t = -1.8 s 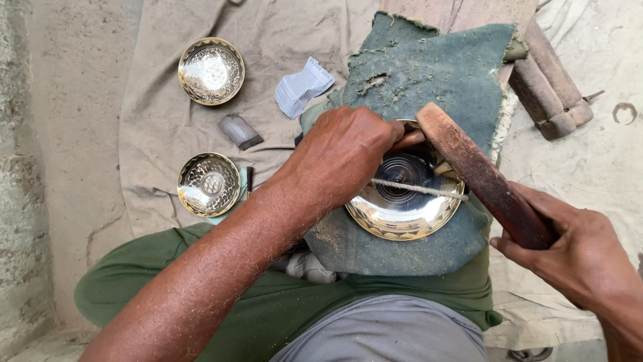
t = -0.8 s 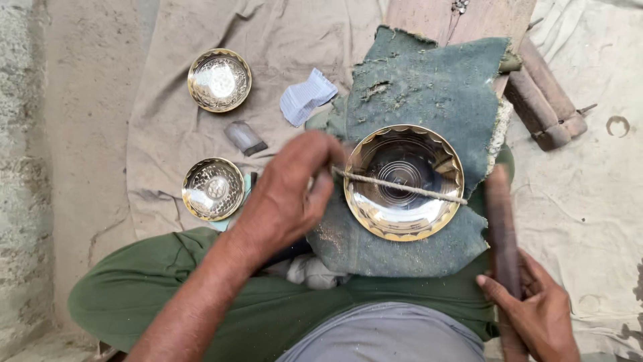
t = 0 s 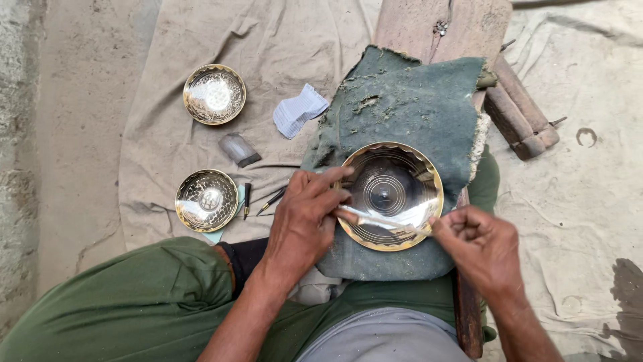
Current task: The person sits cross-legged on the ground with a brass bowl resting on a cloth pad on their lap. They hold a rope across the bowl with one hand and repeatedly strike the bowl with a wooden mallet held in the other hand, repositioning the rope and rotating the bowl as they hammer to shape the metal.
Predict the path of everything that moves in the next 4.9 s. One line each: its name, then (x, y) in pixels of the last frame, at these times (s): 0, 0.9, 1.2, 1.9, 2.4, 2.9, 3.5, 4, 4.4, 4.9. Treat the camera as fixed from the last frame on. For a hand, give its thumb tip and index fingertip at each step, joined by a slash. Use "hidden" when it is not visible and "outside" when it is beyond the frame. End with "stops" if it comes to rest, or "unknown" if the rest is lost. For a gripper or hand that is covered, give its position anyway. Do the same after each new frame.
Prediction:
dark wooden mallet stick: (467, 297) (467, 297) (467, 297) (465, 271) (525, 242) (583, 199) (525, 209) (573, 229) (537, 252) (499, 253)
small wooden-handled chisel: (342, 213) (341, 219) (339, 213) (364, 163) (425, 129) (450, 148) (447, 159) (453, 168) (450, 170) (447, 176)
white rope: (387, 220) (390, 212) (389, 199) (397, 187) stops
left hand: (333, 213)/(347, 195) (338, 232)/(347, 198) (325, 220)/(342, 192) (362, 171)/(366, 147) (415, 152)/(430, 117) (426, 146)/(457, 131) (424, 151)/(453, 146) (451, 169)/(439, 161) (460, 177)/(425, 165) (458, 182)/(423, 170)
right hand: (440, 222)/(444, 223) (427, 221)/(437, 184) (443, 200)/(446, 184) (453, 275)/(481, 234) (483, 279)/(492, 243) (516, 254)/(544, 230) (512, 252)/(537, 245) (495, 255)/(512, 251) (477, 274)/(491, 268) (470, 284)/(486, 263)

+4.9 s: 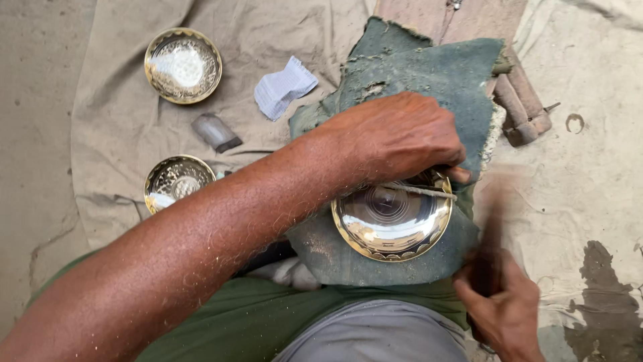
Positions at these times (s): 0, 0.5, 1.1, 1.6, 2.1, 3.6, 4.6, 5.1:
dark wooden mallet stick: (493, 246) (496, 252) (489, 250) (540, 207) (532, 168) (488, 188) (536, 239) (540, 249)
small wooden-handled chisel: (452, 173) (447, 174) (446, 168) (407, 121) (422, 129) (431, 146) (433, 151) (433, 159)
left hand: (465, 181)/(426, 164) (459, 173)/(422, 161) (450, 163)/(425, 156) (399, 143)/(416, 107) (399, 139)/(432, 115) (427, 144)/(409, 140) (441, 151)/(422, 143) (435, 160)/(412, 152)
right hand: (460, 274)/(476, 253) (457, 274)/(477, 255) (454, 275)/(478, 256) (484, 252)/(514, 229) (493, 228)/(529, 198) (469, 236)/(488, 218) (491, 276)/(503, 243) (483, 292)/(500, 258)

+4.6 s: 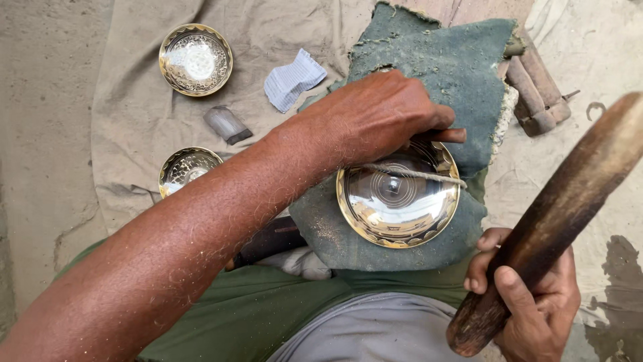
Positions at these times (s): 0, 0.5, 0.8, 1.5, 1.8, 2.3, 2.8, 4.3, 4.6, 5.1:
dark wooden mallet stick: (551, 223) (553, 234) (465, 234) (484, 226) (483, 228) (464, 243) (579, 219) (526, 139) (484, 142) (503, 176)
small wooden-handled chisel: (442, 136) (442, 144) (438, 150) (434, 159) (432, 155) (428, 160) (404, 108) (402, 115) (406, 120) (415, 130)
left hand: (450, 136)/(431, 129) (444, 145)/(420, 138) (452, 156)/(407, 146) (443, 161)/(407, 154) (437, 155)/(405, 149) (438, 161)/(399, 149) (399, 123)/(402, 98) (389, 138)/(411, 103) (389, 139)/(393, 116) (411, 132)/(396, 130)
right hand: (503, 264)/(516, 231) (495, 282)/(513, 248) (454, 272)/(468, 227) (458, 264)/(465, 222) (459, 268)/(469, 220) (463, 278)/(472, 232) (507, 262)/(537, 226) (490, 200)/(510, 166) (497, 206)/(516, 175) (481, 221)/(499, 193)

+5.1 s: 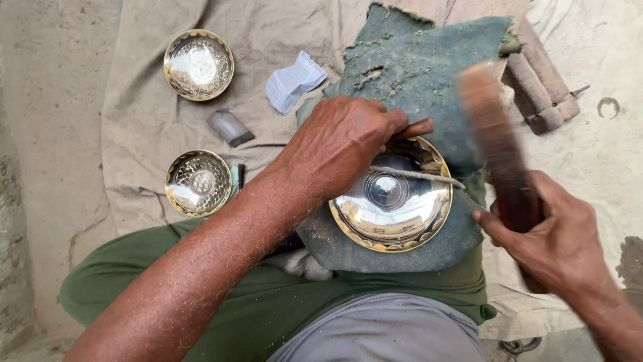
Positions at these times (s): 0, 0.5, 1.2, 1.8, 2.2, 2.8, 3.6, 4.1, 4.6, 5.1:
dark wooden mallet stick: (505, 176) (535, 185) (540, 190) (479, 179) (505, 150) (506, 155) (548, 134) (565, 115) (575, 127) (587, 65)
small wooden-handled chisel: (411, 131) (416, 142) (338, 153) (354, 156) (337, 203) (343, 166) (399, 125) (402, 114) (417, 127) (425, 113)
white rope: (402, 173) (402, 173) (402, 173) (407, 185) (399, 202) (399, 188) (404, 189) stops
left hand: (407, 133)/(392, 131) (420, 143)/(384, 150) (334, 178)/(349, 147) (342, 181)/(367, 149) (339, 221)/(350, 197) (344, 188)/(362, 156) (428, 121)/(410, 105) (430, 123)/(412, 109) (435, 129)/(425, 112) (440, 123)/(432, 103)
right hand: (483, 221)/(501, 193) (468, 234)/(491, 214) (484, 221)/(500, 202) (443, 222)/(465, 209) (456, 198)/(474, 176) (455, 199)/(476, 176) (629, 182)/(617, 108) outside outside outside

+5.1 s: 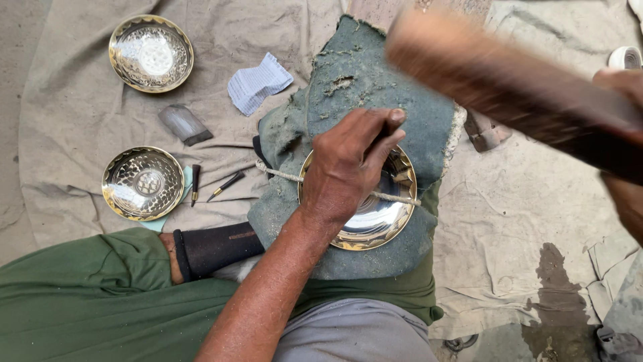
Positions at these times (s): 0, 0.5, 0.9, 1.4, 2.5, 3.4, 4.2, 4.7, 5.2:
dark wooden mallet stick: (522, 96) (511, 121) (507, 109) (502, 98) (462, 250) (449, 250) (524, 197) (480, 195) (458, 202)
small wooden-handled chisel: (390, 126) (381, 131) (382, 125) (382, 121) hidden (217, 186) (360, 132) (378, 155) (381, 148)
left hand: (403, 136)/(396, 117) (403, 137)/(387, 121) (401, 136)/(384, 116) (402, 136)/(380, 126) (275, 164)/(290, 160) (233, 192)/(228, 174) (357, 157)/(368, 111) (354, 165)/(382, 130) (358, 155)/(382, 130)
right hand: (585, 133)/(580, 97) (594, 129)/(589, 95) (584, 120)/(580, 83) (572, 122)/(575, 77) (451, 268)/(439, 236) (445, 259)/(432, 243) (460, 265)/(477, 244) (465, 253)/(486, 224) (466, 251)/(480, 230)

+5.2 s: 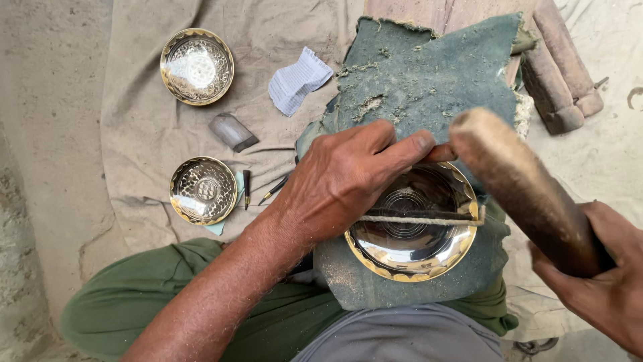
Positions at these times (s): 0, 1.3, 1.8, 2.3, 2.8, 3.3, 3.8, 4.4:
dark wooden mallet stick: (532, 196) (539, 229) (565, 235) (501, 235) (541, 255) (533, 253) (518, 253) (579, 236)
small wooden-handled chisel: (435, 154) (448, 163) (449, 170) (444, 172) (445, 177) (442, 174) (438, 177) (421, 152)
left hand: (408, 162)/(436, 134) (419, 162)/(436, 148) (439, 176)/(427, 165) (445, 177)/(434, 167) (448, 181)/(433, 173) (443, 173)/(431, 171) (434, 172)/(409, 170) (411, 162)/(407, 148)
right hand: (542, 253)/(561, 229) (495, 274)/(515, 258) (491, 278)/(509, 258) (481, 292)/(499, 271) (485, 294)/(503, 269) (481, 288)/(500, 268) (483, 291)/(500, 274) (504, 285)/(517, 264)

